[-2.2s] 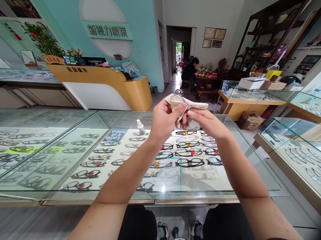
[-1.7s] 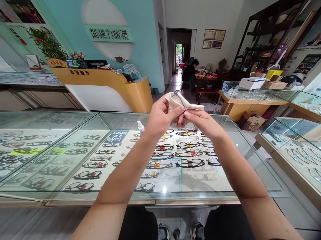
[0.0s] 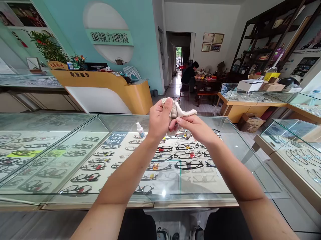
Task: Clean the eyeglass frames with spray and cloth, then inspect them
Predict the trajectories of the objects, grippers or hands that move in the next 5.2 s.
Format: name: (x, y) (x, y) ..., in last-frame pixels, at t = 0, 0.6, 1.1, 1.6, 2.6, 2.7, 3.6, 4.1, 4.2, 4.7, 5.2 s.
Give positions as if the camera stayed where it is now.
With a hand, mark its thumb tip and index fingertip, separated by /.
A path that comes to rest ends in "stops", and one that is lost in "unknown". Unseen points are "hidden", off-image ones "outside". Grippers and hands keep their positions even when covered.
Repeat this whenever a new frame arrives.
thin-framed eyeglasses with tag and plastic sleeve: (178, 118) (178, 117) (177, 115) (180, 113) (181, 118) (181, 118) (187, 107) stops
cream cleaning cloth: (179, 109) (179, 109) (180, 107) (173, 118) (161, 138) (163, 138) (183, 131) (185, 135) stops
right hand: (176, 117)/(172, 130) (175, 115)/(173, 128) (175, 113)/(173, 126) (179, 110)/(176, 122) (189, 123)/(181, 125) (189, 122)/(181, 124) (187, 106)/(185, 108) (190, 103)/(190, 109) (191, 102)/(190, 108) (192, 102)/(193, 110) (190, 103)/(189, 109)

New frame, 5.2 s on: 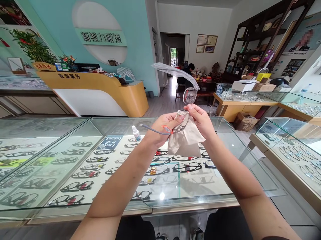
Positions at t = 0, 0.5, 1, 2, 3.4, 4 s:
cream cleaning cloth: (185, 137) (183, 141) (184, 139) (185, 141) (192, 135) (187, 135)
left hand: (190, 117)/(187, 124) (191, 120)/(186, 123) (189, 115)/(188, 122) (191, 115)/(186, 123) (191, 115)/(189, 119) (194, 120)/(188, 118)
right hand: (187, 105)/(186, 111) (184, 112)/(186, 115) (187, 109)/(188, 114) stops

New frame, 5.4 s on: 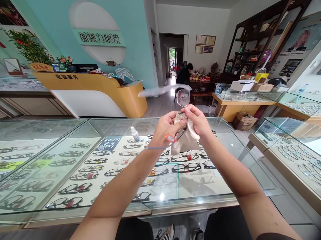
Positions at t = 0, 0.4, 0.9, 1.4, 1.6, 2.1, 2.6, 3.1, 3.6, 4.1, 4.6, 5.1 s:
thin-framed eyeglasses with tag and plastic sleeve: (182, 111) (184, 110) (189, 110) (189, 112) (185, 117) (183, 117) (181, 120) (181, 117) (183, 114) (184, 111) (187, 109) (185, 111)
cream cleaning cloth: (185, 135) (181, 138) (160, 132) (158, 130) (161, 133) (165, 139) (162, 145) (171, 141) (173, 137) (173, 132) (180, 132) (183, 133)
left hand: (193, 122)/(186, 116) (189, 113)/(181, 125) (168, 107)/(172, 117) (164, 107)/(167, 117) (168, 110)/(171, 121) (173, 115)/(176, 129) (172, 125)/(174, 140) (179, 119)/(181, 128) (181, 117)/(176, 121) (186, 117)/(175, 116) (189, 118)/(182, 123) (188, 117)/(186, 123)
right hand: (185, 109)/(185, 113) (188, 106)/(186, 111) (192, 108)/(193, 109) (197, 107)/(194, 106) (189, 114)/(184, 113) (187, 116)/(181, 117) (186, 119)/(177, 122) (182, 118)/(179, 119) (187, 113)/(182, 112) (183, 109)/(185, 116) (186, 107)/(191, 118) (184, 107)/(184, 113)

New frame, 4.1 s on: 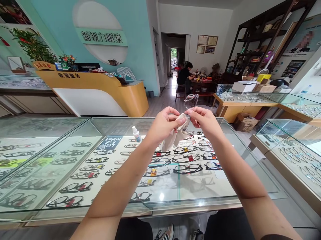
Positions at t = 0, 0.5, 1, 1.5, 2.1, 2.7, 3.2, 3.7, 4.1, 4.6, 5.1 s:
cream cleaning cloth: (176, 133) (183, 133) (185, 134) (183, 137) (183, 135) (181, 139) (184, 136) stops
left hand: (189, 118)/(178, 116) (192, 119)/(184, 123) (191, 118)/(189, 123) (190, 113)/(190, 122) (192, 116)/(188, 120) (194, 119)/(188, 122) (195, 121)/(191, 123) (194, 122)/(182, 121) (192, 119)/(186, 121) (196, 124)/(190, 122) (194, 116)/(185, 122)

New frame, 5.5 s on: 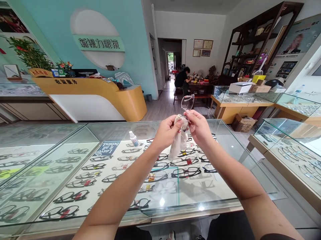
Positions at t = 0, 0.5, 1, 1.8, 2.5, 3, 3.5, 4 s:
thin-framed eyeglasses with tag and plastic sleeve: (186, 113) (184, 114) (184, 113) (183, 115) (192, 109) (170, 129) (172, 125) (174, 126)
cream cleaning cloth: (179, 137) (177, 142) (175, 140) (178, 143) (167, 147) (160, 149) (166, 135) (171, 133)
left hand: (187, 119)/(184, 125) (182, 113)/(179, 124) (187, 118)/(181, 122) (182, 113)/(179, 125) unknown
right hand: (186, 111)/(187, 117) (183, 115)/(182, 117) (183, 114)/(183, 117) (181, 115)/(183, 121) (186, 119)/(186, 117) (174, 135)/(169, 137) (177, 124)/(174, 121) (174, 126)/(176, 128)

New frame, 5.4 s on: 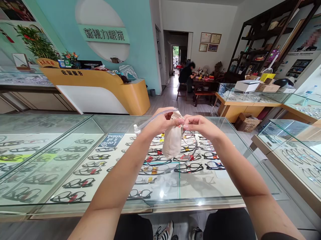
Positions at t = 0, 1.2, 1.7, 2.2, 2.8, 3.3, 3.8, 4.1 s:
thin-framed eyeglasses with tag and plastic sleeve: (183, 125) (185, 124) (185, 124) (187, 123) (184, 123) (184, 124) (187, 125) (193, 118)
cream cleaning cloth: (173, 136) (180, 137) (179, 136) (178, 132) (175, 137) (179, 131) (180, 134) (162, 128)
left hand: (186, 123)/(177, 121) (187, 120)/(181, 118) (189, 118)/(179, 123) (187, 113)/(183, 117) (189, 119)/(180, 119) (189, 120)/(182, 118) (181, 108)/(176, 120) (157, 105)/(156, 116)
right hand: (182, 128)/(186, 131) (183, 123)/(188, 129) (183, 124)/(187, 130) (185, 119)/(188, 125) (181, 122)/(185, 128) (183, 122)/(188, 128) (186, 122)/(190, 128) (194, 120)/(197, 126)

